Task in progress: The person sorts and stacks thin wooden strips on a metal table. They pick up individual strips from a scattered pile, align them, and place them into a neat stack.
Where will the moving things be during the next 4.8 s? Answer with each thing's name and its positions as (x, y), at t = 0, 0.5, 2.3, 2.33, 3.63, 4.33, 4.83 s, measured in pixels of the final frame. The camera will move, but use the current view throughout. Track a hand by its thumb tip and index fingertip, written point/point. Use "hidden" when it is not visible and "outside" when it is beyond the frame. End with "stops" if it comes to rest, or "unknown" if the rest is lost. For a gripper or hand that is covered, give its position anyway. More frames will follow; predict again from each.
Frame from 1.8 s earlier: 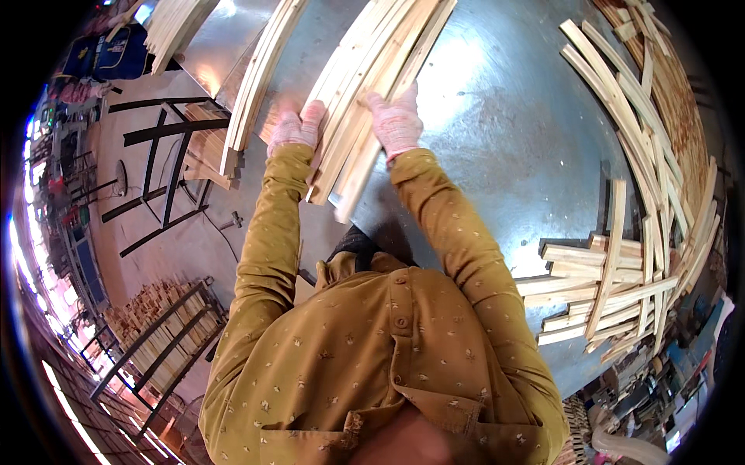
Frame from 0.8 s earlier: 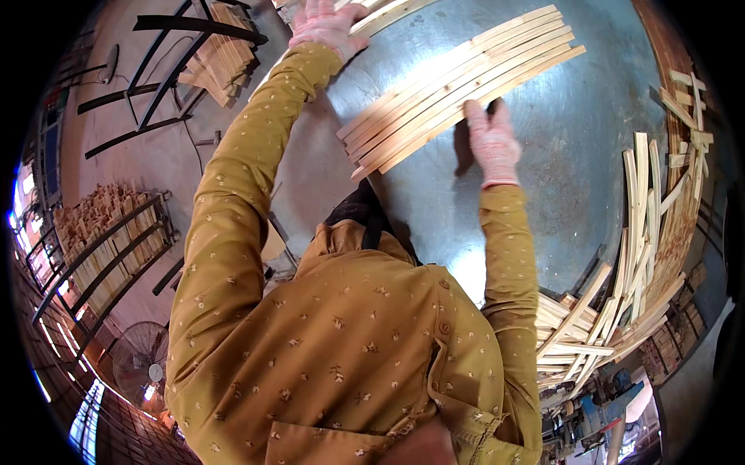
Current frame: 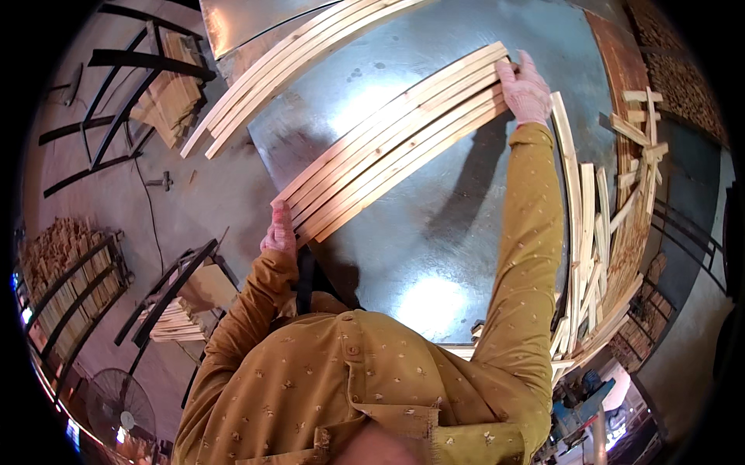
stack of aligned wooden strips: (393, 137) (435, 128) stops
wooden strip with dark grain: (393, 134) (226, 148) hidden hidden hidden hidden hidden
thin wooden strip: hidden hidden (444, 202) (437, 186) (454, 150) hidden hidden
thin wooden strip: hidden hidden hidden hidden (545, 224) (399, 121) (399, 121)
pair of wooden strips: hidden hidden hidden hidden hidden (576, 223) (561, 244)
left hand: (282, 210)/(283, 207) (191, 116)/(168, 46) (362, 157)/(330, 90) (365, 158)/(333, 91) (408, 211)/(393, 179) (263, 106)/(253, 61) (491, 295)/(505, 248)
right hand: (502, 62)/(525, 54) (485, 170)/(509, 137) (421, 198)/(425, 191) (398, 193)/(403, 187) (546, 250)/(554, 233) (560, 204)/(594, 198) (578, 244)/(559, 226)

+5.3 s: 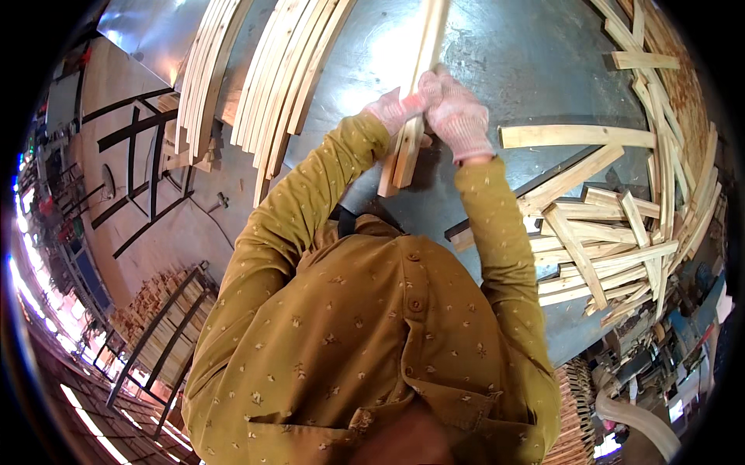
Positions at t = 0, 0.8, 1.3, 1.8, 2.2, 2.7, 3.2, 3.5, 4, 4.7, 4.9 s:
pair of wooden strips: (419, 87) (347, 29) (332, 46) (332, 46) hidden hidden hidden hidden hidden hidden hidden
thin wooden strip: (547, 195) (547, 195) (517, 128) (417, 45) (352, 50) hidden hidden hidden hidden hidden hidden
thin wooden strip: hidden hidden (644, 167) (629, 151) (623, 125) (442, 47) (355, 21) (361, 31) hidden hidden hidden
small bunch of wooden strips: hidden hidden hidden hidden hidden (643, 131) (644, 130) (611, 110) (579, 129) (412, 66) (377, 35)
knotted wooden strip: hidden hidden hidden hidden hidden hidden hidden hidden (620, 114) (298, 59) (185, 106)
left hand: (431, 98)/(426, 96) (327, 116)/(289, 78) (468, 156)/(458, 130) (364, 68)/(410, 92) (343, 106)/(323, 81) (380, 122)/(375, 83) (328, 94)/(306, 58) (392, 120)/(374, 79) (540, 96)/(544, 106) (335, 110)/(368, 116) (269, 114)/(320, 113)
right hand: (427, 80)/(436, 77) (361, 105)/(388, 80) (532, 111)/(534, 102) (612, 139)/(626, 126) unknown

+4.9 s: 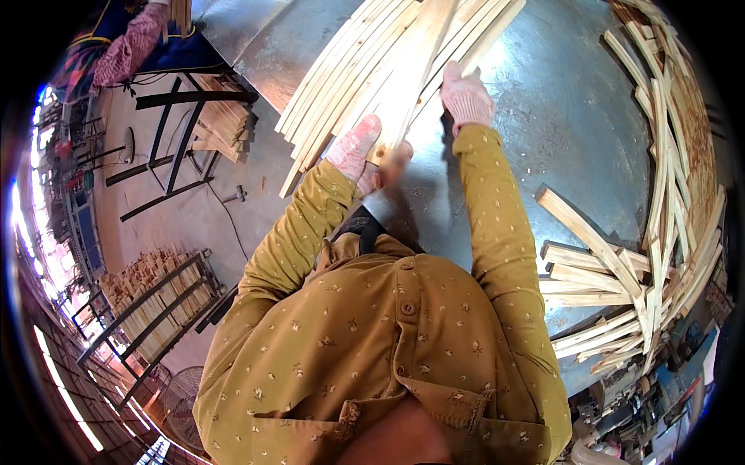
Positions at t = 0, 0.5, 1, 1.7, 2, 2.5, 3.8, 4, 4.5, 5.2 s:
knotted wooden strip: (413, 70) (429, 70) outside (432, 6) stops
thin wooden strip: (596, 242) (596, 242) (603, 244) (534, 266) (538, 194) (526, 100) hidden hidden hidden hidden
thin wooden strip: hidden hidden hidden hidden (600, 232) (585, 175) (516, 140) (507, 133) (469, 136) hidden
thin wooden strip: hidden hidden hidden hidden hidden hidden (609, 148) (648, 154) (576, 154) (562, 131)
left hand: (365, 111)/(403, 125) (390, 141)/(376, 101) (245, 29)/(234, 30) (388, 126)/(388, 97) (458, 226)/(462, 208) (470, 134)/(463, 104) (495, 146)/(524, 160) (494, 137)/(524, 143) (476, 131)/(480, 136) (466, 147)/(463, 129)
right hand: (452, 62)/(484, 73) (414, 98)/(416, 84) (566, 238)/(596, 205) (541, 266)/(560, 233) (542, 192)/(556, 168) (508, 156)/(553, 121) (601, 183)/(620, 174) (637, 183)/(645, 183) (522, 199)/(541, 185) (540, 135)/(574, 127)

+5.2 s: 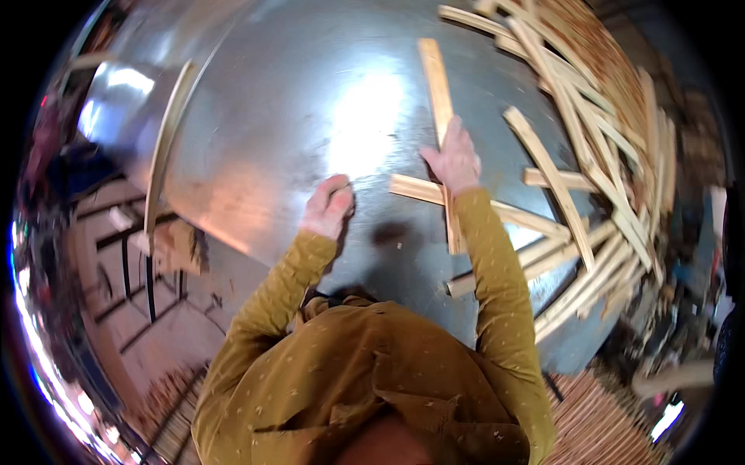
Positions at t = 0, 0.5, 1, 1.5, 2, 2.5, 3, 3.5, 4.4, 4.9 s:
thin wooden strip: (446, 134) (302, 127) (192, 108) (165, 142) stops
thin wooden strip: (489, 209) (494, 215) (459, 173) (416, 109) (351, 139) (360, 144) (371, 150) (408, 65) hidden hidden
thin wooden strip: hidden hidden hidden hidden (524, 180) (465, 233) (474, 232) (474, 232) (448, 180) (317, 139)
pair of wooden strips: hidden hidden hidden hidden hidden hidden hidden hidden (536, 243) (465, 163)
left hand: (356, 197)/(351, 181) (298, 166)/(278, 146) (184, 138)/(166, 125) (333, 169)/(342, 136) (341, 158)/(373, 166) (357, 161)/(359, 161) (359, 176)/(363, 164) (346, 163)/(363, 166) (435, 223)/(435, 226) (275, 168)/(329, 161)
right hand: (427, 149)/(458, 122) (460, 192)/(481, 151) (431, 173)/(454, 146) (444, 38)/(412, 39) (517, 202)/(543, 174) (444, 246)/(457, 205) (366, 228)/(367, 223) (387, 118)/(425, 97) (449, 198)/(476, 174) (478, 198)/(497, 160)

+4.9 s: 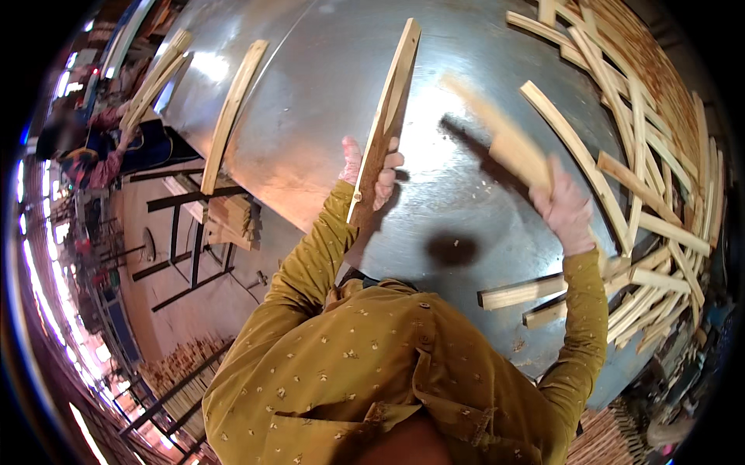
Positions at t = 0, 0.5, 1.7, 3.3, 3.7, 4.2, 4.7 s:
thin wooden strip: (384, 122) (369, 115) (420, 159) (331, 127) (332, 130) (330, 137) hidden
pair of wooden strips: (524, 157) (554, 138) (482, 176) (336, 138) (340, 132) (339, 142) hidden
thin wooden strip: hidden hidden hidden (460, 160) (349, 133) (348, 143) hidden
brownish wooden strip: hidden hidden hidden (510, 214) (517, 223) (443, 157) outside
left hand: (343, 145)/(395, 144) (356, 166)/(380, 156) (429, 169)/(428, 163) (331, 174)/(304, 147) (339, 190)/(304, 158) (405, 247)/(393, 207) outside
right hand: (534, 194)/(554, 157) (555, 170)/(576, 153) (462, 186)/(503, 171) (400, 209)/(406, 203) (469, 241)/(479, 206) (517, 179)/(521, 170) (597, 193)/(620, 161)

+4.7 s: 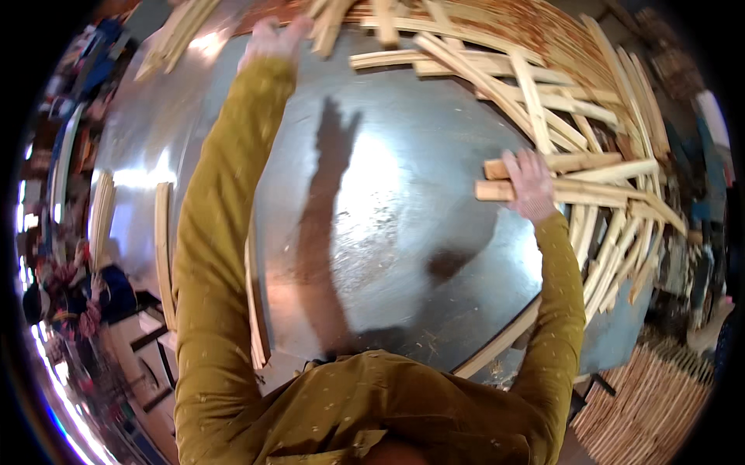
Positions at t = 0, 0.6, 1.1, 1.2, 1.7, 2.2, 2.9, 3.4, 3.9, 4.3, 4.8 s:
thin wooden strip: (553, 164) (475, 242) (369, 282) (345, 269) (247, 242) hidden hidden hidden hidden hidden hidden
thin wooden strip: (553, 193) (501, 262) (458, 288) (447, 279) (262, 272) hidden hidden hidden hidden hidden hidden
thin wooden strip: hidden (440, 226) (440, 226) (440, 226) (440, 226) (397, 230) (255, 250) (261, 264) hidden hidden hidden
thin wooden strip: hidden hidden hidden hidden hidden (514, 330) (508, 299) (445, 261) (277, 226) (263, 252) (262, 247)
thin wooden strip: hidden hidden hidden hidden hidden hidden (518, 294) (469, 242) (327, 247) (331, 242) (320, 224)
left hand: (310, 36)/(272, 37) (451, 271)/(441, 224) (373, 284)/(389, 275) (348, 281)/(347, 271) (257, 289)/(229, 276) (320, 254)/(328, 243) (269, 281)/(239, 261) (420, 314)/(425, 293) (306, 303)/(289, 290) (275, 302)/(245, 291) (325, 300)/(322, 287)
right hand: (502, 194)/(508, 151) (464, 281)/(482, 272) (454, 282)/(456, 254) (428, 284)/(434, 247) (270, 290)/(270, 282) (367, 255)/(404, 236) (496, 314)/(511, 297) (455, 271)/(456, 250) (330, 278)/(328, 276) (332, 271)/(325, 275) (391, 259)/(409, 235)

